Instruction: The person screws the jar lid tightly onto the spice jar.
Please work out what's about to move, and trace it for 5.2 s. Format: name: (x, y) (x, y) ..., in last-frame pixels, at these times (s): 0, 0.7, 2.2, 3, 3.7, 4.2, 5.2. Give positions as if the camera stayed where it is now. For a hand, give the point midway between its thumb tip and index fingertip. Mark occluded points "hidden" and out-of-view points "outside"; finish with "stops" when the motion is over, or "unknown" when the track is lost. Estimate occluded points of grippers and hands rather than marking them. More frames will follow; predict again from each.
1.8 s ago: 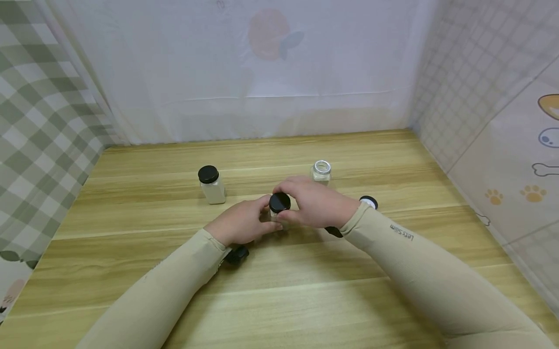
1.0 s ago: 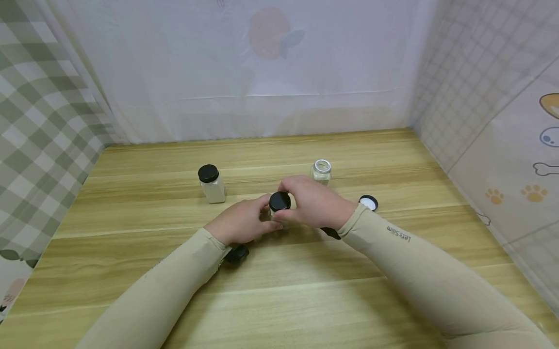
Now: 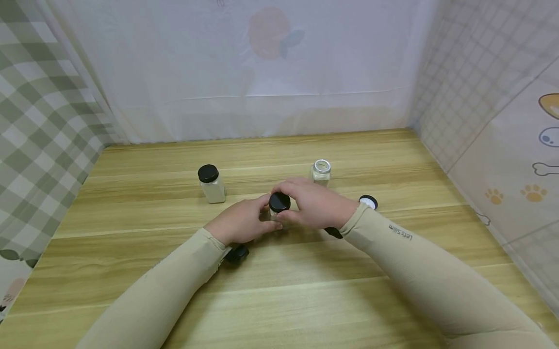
right hand: (280, 209) (282, 211) (282, 210) (284, 210) (283, 210) (303, 203) (374, 203)

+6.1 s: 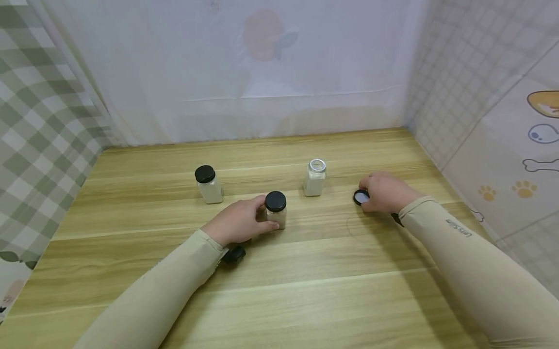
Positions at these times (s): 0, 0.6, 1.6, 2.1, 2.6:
left hand: (280, 223) (281, 196) (301, 148) (319, 140) (316, 156)

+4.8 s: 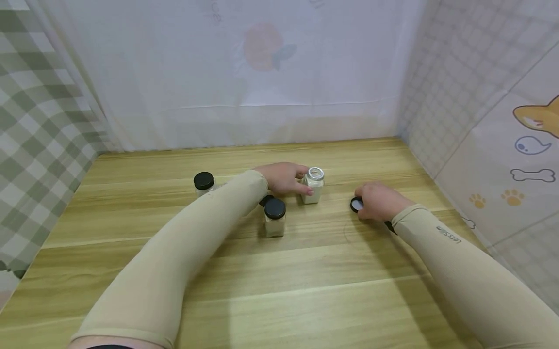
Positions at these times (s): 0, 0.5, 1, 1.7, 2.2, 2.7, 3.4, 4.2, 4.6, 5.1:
black round jar lid: (357, 205) (357, 205) (357, 204) (358, 199) (353, 188) (345, 178) (334, 172) (332, 168) stops
right hand: (370, 211) (369, 210) (368, 211) (367, 206) (360, 193) (352, 183) (340, 177) (337, 171) stops

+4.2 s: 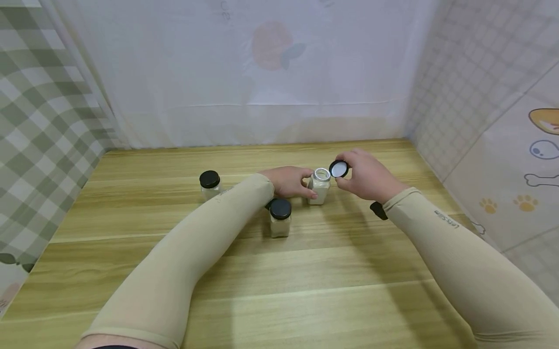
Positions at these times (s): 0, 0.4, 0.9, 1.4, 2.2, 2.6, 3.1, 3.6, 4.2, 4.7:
black round jar lid: (339, 169) (339, 168) (336, 167) (334, 168) (327, 168) (322, 171) stops
right hand: (344, 172) (343, 171) (340, 171) (336, 171) (329, 174) (325, 176) stops

